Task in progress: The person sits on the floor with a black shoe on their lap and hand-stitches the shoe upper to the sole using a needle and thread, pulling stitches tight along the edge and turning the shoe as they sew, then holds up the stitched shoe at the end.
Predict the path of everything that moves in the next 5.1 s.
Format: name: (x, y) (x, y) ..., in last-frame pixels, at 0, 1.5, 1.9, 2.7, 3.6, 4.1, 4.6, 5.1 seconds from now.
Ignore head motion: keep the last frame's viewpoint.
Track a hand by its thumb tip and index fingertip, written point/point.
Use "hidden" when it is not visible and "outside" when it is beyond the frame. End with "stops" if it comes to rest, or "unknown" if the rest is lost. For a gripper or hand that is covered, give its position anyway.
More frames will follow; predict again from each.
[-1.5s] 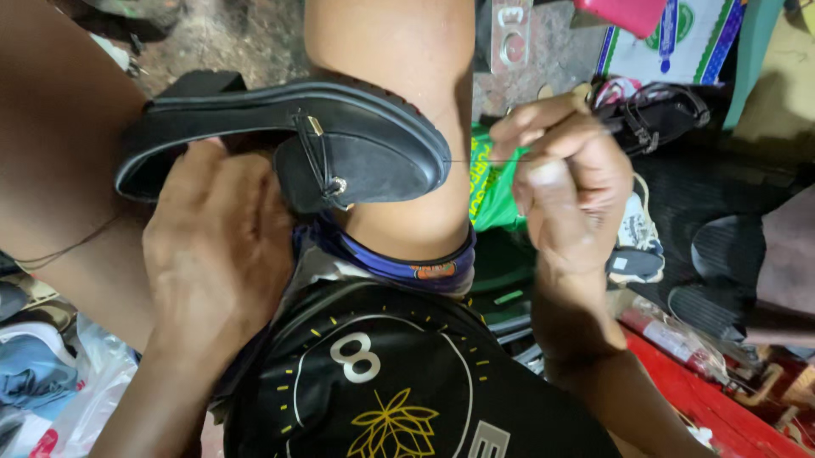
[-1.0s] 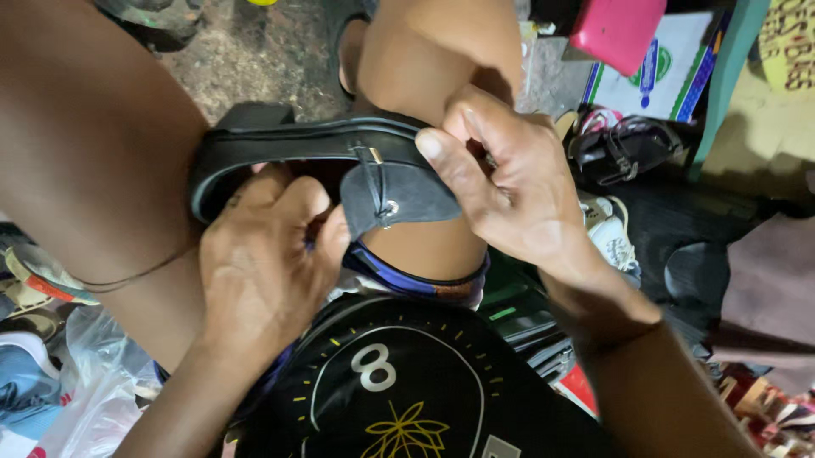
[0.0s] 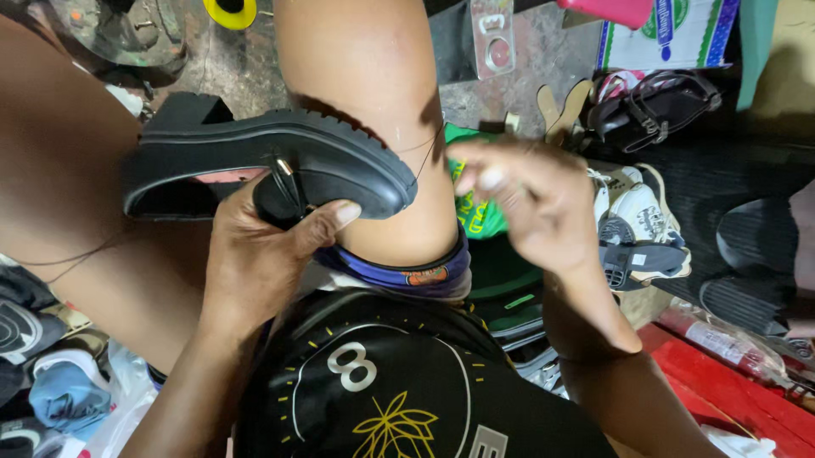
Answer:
black leather loafer: (274, 159) (252, 154) (250, 156) (271, 159) (271, 161) (266, 163) (268, 166) (270, 159)
stitching awl with yellow handle: hidden (399, 176) (429, 163) (463, 150) (435, 161) (395, 172) (403, 176) (455, 146)
black sewing thread: (430, 146) (430, 146) (322, 200) (79, 322) (83, 263) (74, 270) (71, 263) (79, 256)
left hand: (355, 208)/(343, 202) (360, 199)/(348, 172) (136, 291)/(157, 273) (139, 217)/(116, 211) (259, 214)/(287, 185) (275, 213)/(311, 199) (293, 211)/(326, 196) (279, 207)/(305, 204)
right hand: (482, 170)/(462, 155) (440, 175)/(408, 185) (414, 164)/(415, 168) (435, 164)/(423, 153) (422, 175)/(428, 154) (401, 173)/(406, 165) (422, 179)/(418, 171) (410, 175)/(477, 136)

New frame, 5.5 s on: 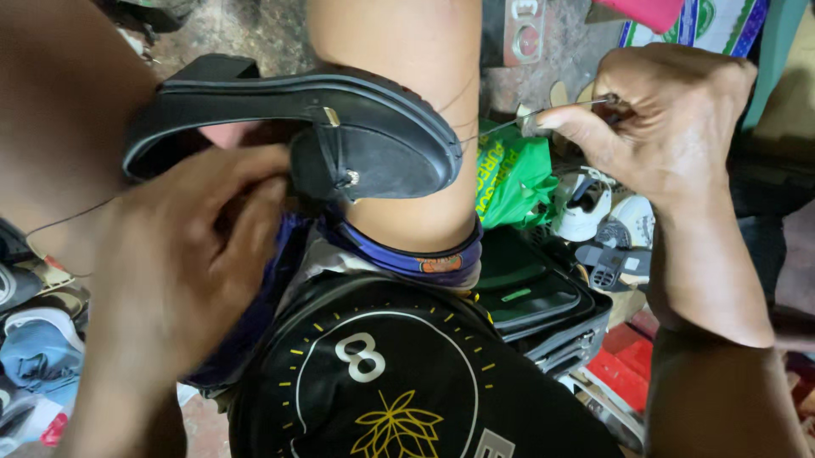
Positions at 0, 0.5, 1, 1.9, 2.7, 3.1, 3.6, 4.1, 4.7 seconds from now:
black leather loafer: (295, 130) (296, 139) (294, 125) (294, 125) (294, 125) (271, 134) (278, 134) (267, 145) (296, 121)
stitching awl with yellow handle: (606, 99) (587, 146) (562, 161) hidden (564, 150) (482, 158) (473, 145) (468, 140) (548, 176)
black sewing thread: (490, 130) (526, 152) (500, 171) (463, 190) (471, 143) (72, 201) (149, 229) (97, 250) (78, 253)
left hand: (280, 177)/(282, 150) (502, 177)/(519, 139) (440, 180)/(508, 71) (498, 212)/(513, 44) (244, 215)/(201, 193) (142, 247)/(105, 316) outside (275, 206)/(255, 169) (288, 165)/(247, 197)
right hand: (531, 121)/(609, 118) (515, 172)/(594, 155) (509, 173)/(518, 166) (785, 45)/(778, 43) (563, 168)/(549, 118) (408, 191)/(445, 121) (413, 181)/(463, 117) (411, 184)/(451, 115) (501, 229)/(515, 98)

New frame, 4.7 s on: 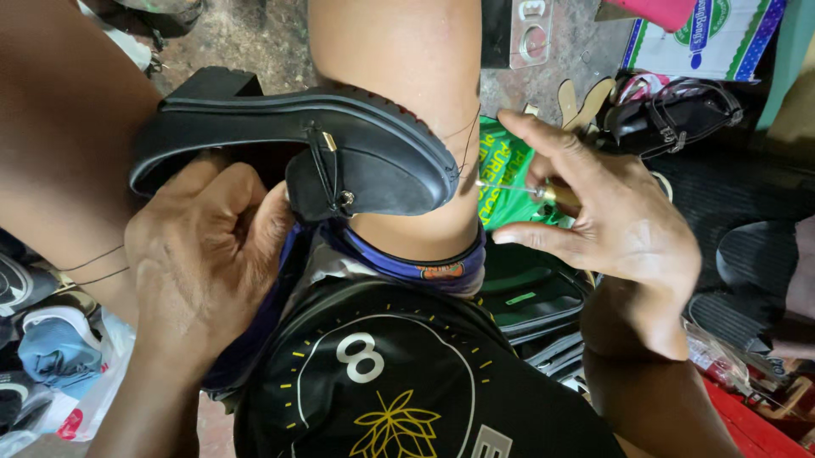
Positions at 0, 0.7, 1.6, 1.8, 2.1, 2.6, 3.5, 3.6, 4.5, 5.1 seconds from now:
black leather loafer: (295, 146) (295, 142) (280, 147) (309, 150) (308, 158) (295, 158) (265, 132) (266, 135) (288, 152) (286, 146)
stitching awl with yellow handle: (545, 192) (553, 178) (491, 124) (568, 126) (532, 205) (463, 224) (439, 185) (439, 186) (491, 161) (488, 164)
black sewing thread: (96, 270) (496, 171) (98, 266) (114, 257) (116, 256) (116, 256) (116, 256) (116, 256) (157, 265) (39, 259)
left hand: (289, 188)/(250, 220) (293, 198)/(274, 199) (286, 190)/(298, 178) (381, 204)/(386, 196) (369, 228)/(370, 215) (368, 234)/(367, 221) (381, 202)/(380, 174) (376, 202)/(376, 174) (26, 332)/(43, 341) (163, 290)/(168, 287)
right hand: (500, 244)/(511, 116) (562, 166)/(547, 168) (504, 83)/(471, 116) (587, 90)/(541, 100) (517, 204)/(501, 178) (481, 231)/(463, 207) (475, 189)/(446, 180) (472, 182)/(445, 182) (460, 172)/(466, 164) (469, 173)/(456, 166)

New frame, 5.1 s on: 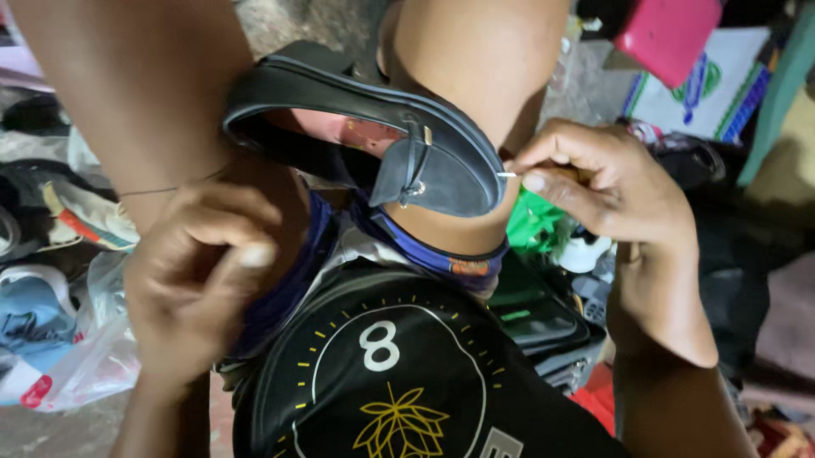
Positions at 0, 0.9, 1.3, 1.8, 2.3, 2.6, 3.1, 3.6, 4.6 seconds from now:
black leather loafer: (367, 130) (362, 129) (357, 129) (370, 131) (392, 137) stops
stitching awl with yellow handle: (548, 174) (500, 187) (487, 190) (508, 183) (622, 163) (612, 194) (577, 190) (561, 199) hidden
black sewing thread: (159, 191) (173, 197) (162, 197) (178, 191) (532, 176) (524, 193) (540, 177) (512, 214) (518, 224)
left hand: (257, 241)/(255, 241) (384, 182)/(405, 180) (374, 191)/(404, 187) (382, 188)/(392, 183) (370, 183)/(390, 160) (493, 246)/(491, 213) (528, 181)/(547, 163) (532, 242)/(580, 126) (537, 239)/(558, 114)
right hand: (528, 180)/(517, 172) (506, 186)/(514, 182) (486, 195)/(501, 185) (509, 179)/(533, 171) (565, 176)/(625, 172) (564, 200)/(615, 200) (529, 232)/(535, 189) (511, 218)/(524, 196) (555, 212)/(550, 193)

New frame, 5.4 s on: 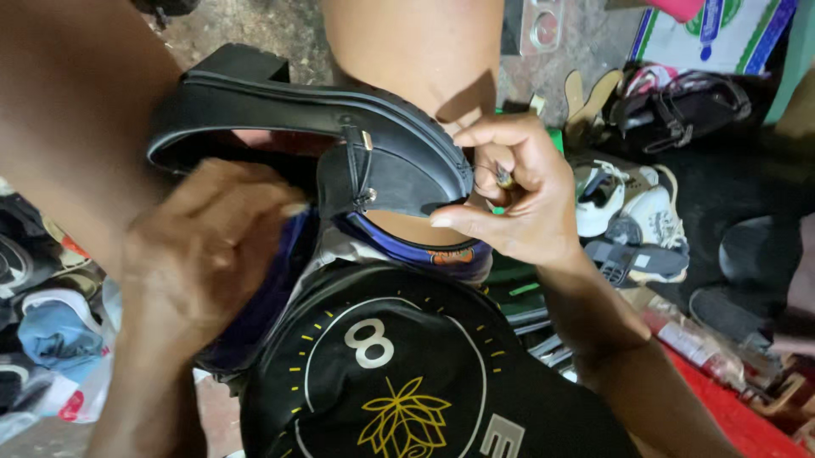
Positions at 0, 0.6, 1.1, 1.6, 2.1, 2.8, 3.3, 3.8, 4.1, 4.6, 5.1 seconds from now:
black leather loafer: (316, 134) (298, 141) (291, 146) (301, 136) (294, 137) (312, 127) (321, 124) (313, 126) (287, 105) (320, 130) (313, 133)
stitching awl with yellow handle: (503, 177) (500, 165) (494, 164) (500, 168) (489, 164) (508, 174) (520, 169) (548, 178) (448, 137) (562, 102) (492, 206)
black sewing thread: (476, 165) (479, 157) (302, 209) (197, 240) (89, 241) (106, 242) (102, 243) (113, 234) (104, 241) (141, 251) (158, 243)
left hand: (280, 209)/(284, 200) (282, 207)/(279, 197) (331, 228)/(318, 228) (7, 263)/outside (208, 218)/(168, 187) (318, 182)/(280, 194) (297, 170)/(273, 204) (327, 191)/(321, 167) (325, 181)/(295, 186) (407, 207)/(404, 197) (400, 220)/(399, 200)
right hand: (433, 220)/(468, 145) (434, 206)/(462, 135) (432, 208)/(463, 123) (431, 207)/(457, 129) (430, 207)/(449, 128) (463, 235)/(464, 119) (461, 226)/(478, 163) (557, 153)/(546, 170) (399, 130)/(431, 152) (588, 57)/(526, 72) (509, 222)/(486, 193)

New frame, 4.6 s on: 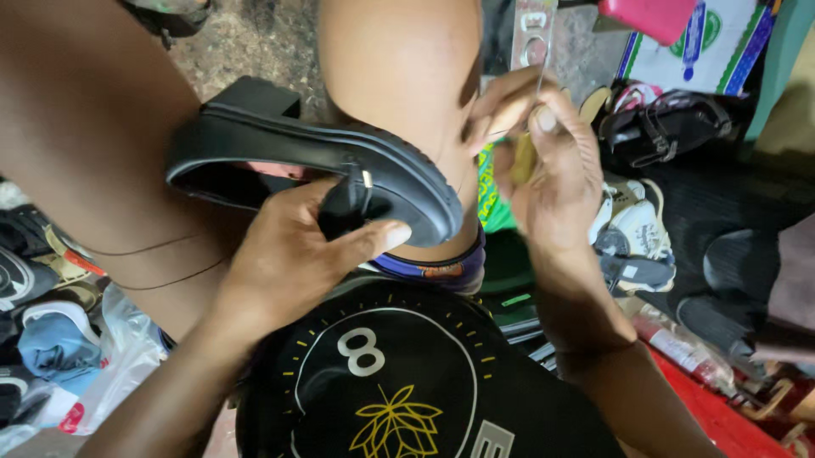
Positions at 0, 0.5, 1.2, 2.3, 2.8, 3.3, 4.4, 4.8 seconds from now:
black leather loafer: (316, 163) (309, 164) (306, 158) (308, 159) (312, 155) (305, 154) (302, 150) (297, 150)
stitching awl with yellow handle: (526, 142) (470, 229) (456, 212) (489, 188) (491, 176) (487, 185) (437, 200) (430, 202)
black sewing thread: (159, 270) (170, 261) (170, 261) (201, 264) (135, 280) (105, 282) (132, 270) (118, 269)
left hand: (393, 230)/(391, 219) (387, 240)/(387, 222) (395, 234)/(393, 205) (107, 296)/(121, 290) (256, 275)/(223, 259) (264, 207)/(269, 210) (323, 207)/(357, 199) (326, 205)/(360, 209)
right hand: (545, 107)/(495, 116) (486, 243)/(465, 217) (493, 231)/(466, 209) (463, 198)/(462, 186) (475, 186)/(460, 176) (464, 195)/(452, 183) (446, 204)/(454, 202) (441, 212)/(453, 200)

